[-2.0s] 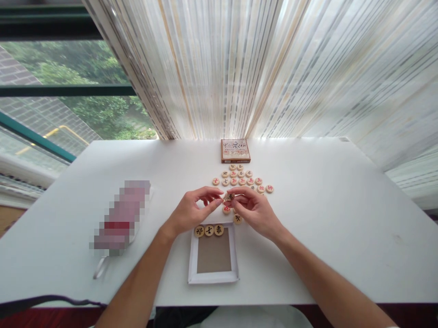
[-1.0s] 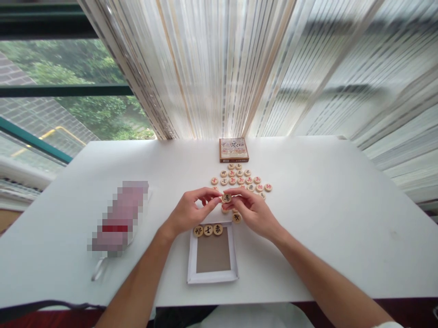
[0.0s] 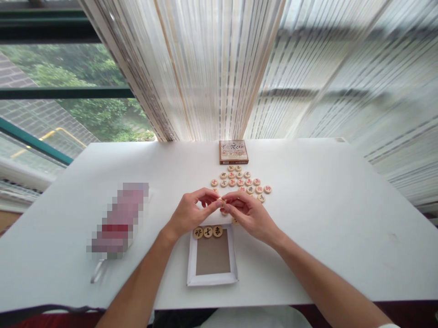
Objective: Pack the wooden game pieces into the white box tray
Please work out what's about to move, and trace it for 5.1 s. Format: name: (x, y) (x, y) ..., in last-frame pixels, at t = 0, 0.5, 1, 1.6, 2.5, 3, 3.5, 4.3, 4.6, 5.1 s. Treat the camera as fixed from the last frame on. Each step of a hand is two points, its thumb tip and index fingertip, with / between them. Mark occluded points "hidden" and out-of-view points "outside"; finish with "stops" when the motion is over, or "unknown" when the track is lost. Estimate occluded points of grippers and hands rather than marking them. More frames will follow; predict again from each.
round wooden piece with black horse character: (222, 201) (222, 201) (224, 200) (225, 203) (225, 201) (222, 201) (225, 203) (225, 228) stops
left hand: (222, 203)/(220, 199) (220, 201)/(222, 197) (223, 205)/(225, 195) (226, 210)/(226, 202) (223, 206)/(224, 197) (224, 208)/(222, 199) (221, 202)/(224, 199) (219, 224)/(220, 223) (218, 225)/(220, 225) (219, 229)/(222, 225)
right hand: (226, 206)/(222, 201) (227, 204)/(223, 198) (228, 203)/(225, 197) (228, 201)/(231, 203) (230, 202)/(227, 199) (228, 205)/(225, 203) (226, 210)/(223, 200) (228, 229)/(226, 230) (227, 230)/(227, 235) (231, 230)/(234, 234)

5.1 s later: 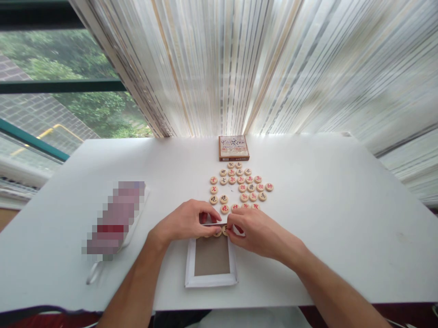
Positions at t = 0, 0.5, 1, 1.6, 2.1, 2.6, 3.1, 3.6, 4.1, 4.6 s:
left hand: (218, 229)/(221, 225) (217, 227)/(221, 225) (224, 239)/(222, 224) (226, 223)/(221, 218) (225, 225)/(222, 227) (214, 206)/(211, 208) (221, 226)/(212, 225) (221, 226)/(212, 225) (220, 223)/(213, 224) (220, 220)/(212, 224)
right hand: (231, 230)/(233, 235) (230, 228)/(238, 234) (247, 191)/(258, 201) (257, 181)/(264, 192) (251, 187)/(255, 195) (245, 199)/(243, 200) (246, 217)/(248, 216) (243, 222)/(231, 220) (242, 224)/(231, 221) (241, 224)/(234, 223)

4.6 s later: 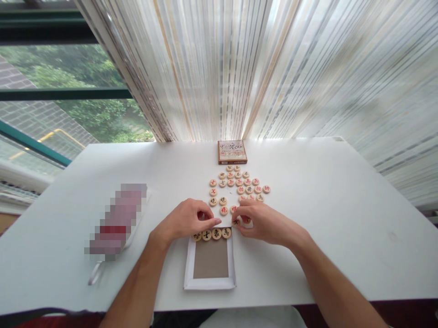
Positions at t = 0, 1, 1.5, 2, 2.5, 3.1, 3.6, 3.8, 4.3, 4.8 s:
round wooden piece with black chariot character: (237, 220) (235, 218) (231, 213) (225, 214) (221, 211) (220, 207) stops
left hand: (220, 221)/(212, 225) (220, 227)/(213, 226) (219, 227)/(213, 227) (221, 216)/(221, 211) (220, 211)/(220, 207) (217, 209)/(220, 202) (219, 213)/(219, 206) stops
right hand: (240, 225)/(234, 224) (241, 225)/(237, 219) (235, 220)/(233, 213) (227, 219)/(227, 213) (222, 218)/(221, 211) (225, 212)/(220, 203) (222, 215)/(225, 209) stops

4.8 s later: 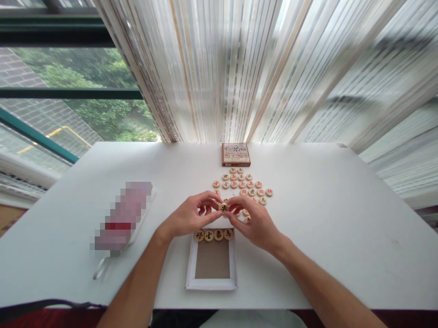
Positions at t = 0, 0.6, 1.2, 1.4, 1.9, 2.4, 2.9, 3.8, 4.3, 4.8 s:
round wooden piece with black chariot character: (224, 208) (232, 203) (223, 230) (219, 239) (209, 249) stops
left hand: (224, 213)/(223, 205) (219, 223)/(221, 221) (217, 229)/(219, 229) (214, 229)/(218, 229) (207, 229)/(211, 229) (205, 229)/(209, 231) (206, 229)/(209, 230) (207, 230)/(209, 230) (207, 229)/(210, 230) (206, 237)/(210, 230)
right hand: (228, 215)/(226, 208) (232, 209)/(230, 201) (217, 236)/(222, 231) (215, 244)/(219, 240) (221, 258)/(208, 251) (220, 255)/(207, 254) (214, 255)/(207, 262) (212, 254)/(212, 256) (212, 257)/(213, 258) (211, 253)/(209, 256)

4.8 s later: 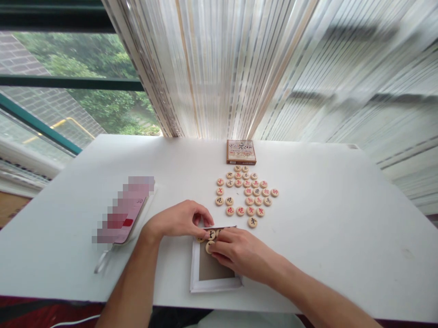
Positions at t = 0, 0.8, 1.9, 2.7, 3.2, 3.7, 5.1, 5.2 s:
round wooden piece with black advisor character: (229, 183) (229, 183) (229, 183) (229, 181) (228, 183) (231, 204) stops
left hand: (208, 236)/(212, 229) (208, 235)/(212, 229) (218, 189)/(217, 187) (234, 185)/(231, 185) (232, 188)/(231, 184) (230, 210)/(234, 202) (225, 209)/(228, 199) (224, 209)/(228, 199)
right hand: (213, 252)/(211, 255) (212, 252)/(211, 254) (243, 198)/(241, 201) (253, 192)/(250, 194) (251, 194)/(246, 191) (234, 205)/(234, 202) (232, 209)/(231, 200) (232, 208)/(231, 200)

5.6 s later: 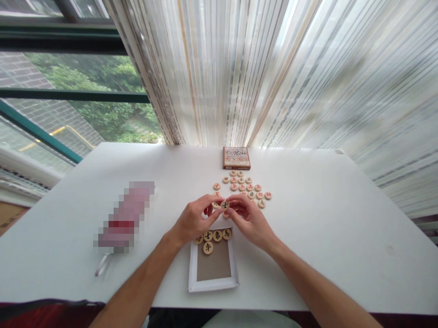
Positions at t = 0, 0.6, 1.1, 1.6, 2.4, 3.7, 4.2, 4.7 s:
round wooden piece with black advisor character: (225, 205) (226, 206) (225, 207) (227, 209) (223, 205) (223, 213) (216, 225) (215, 242)
left hand: (221, 210)/(224, 201) (221, 211)/(225, 201) (223, 215)/(227, 206) (223, 215)/(227, 205) (222, 210)/(223, 201) (216, 203)/(216, 206) (199, 221)/(200, 216) (192, 256)/(194, 238)
right hand: (227, 209)/(226, 202) (228, 207)/(227, 203) (226, 210)/(230, 207) (230, 204)/(230, 207) (227, 208)/(226, 204) (225, 216)/(219, 212) (216, 231)/(214, 222) (218, 243)/(204, 241)

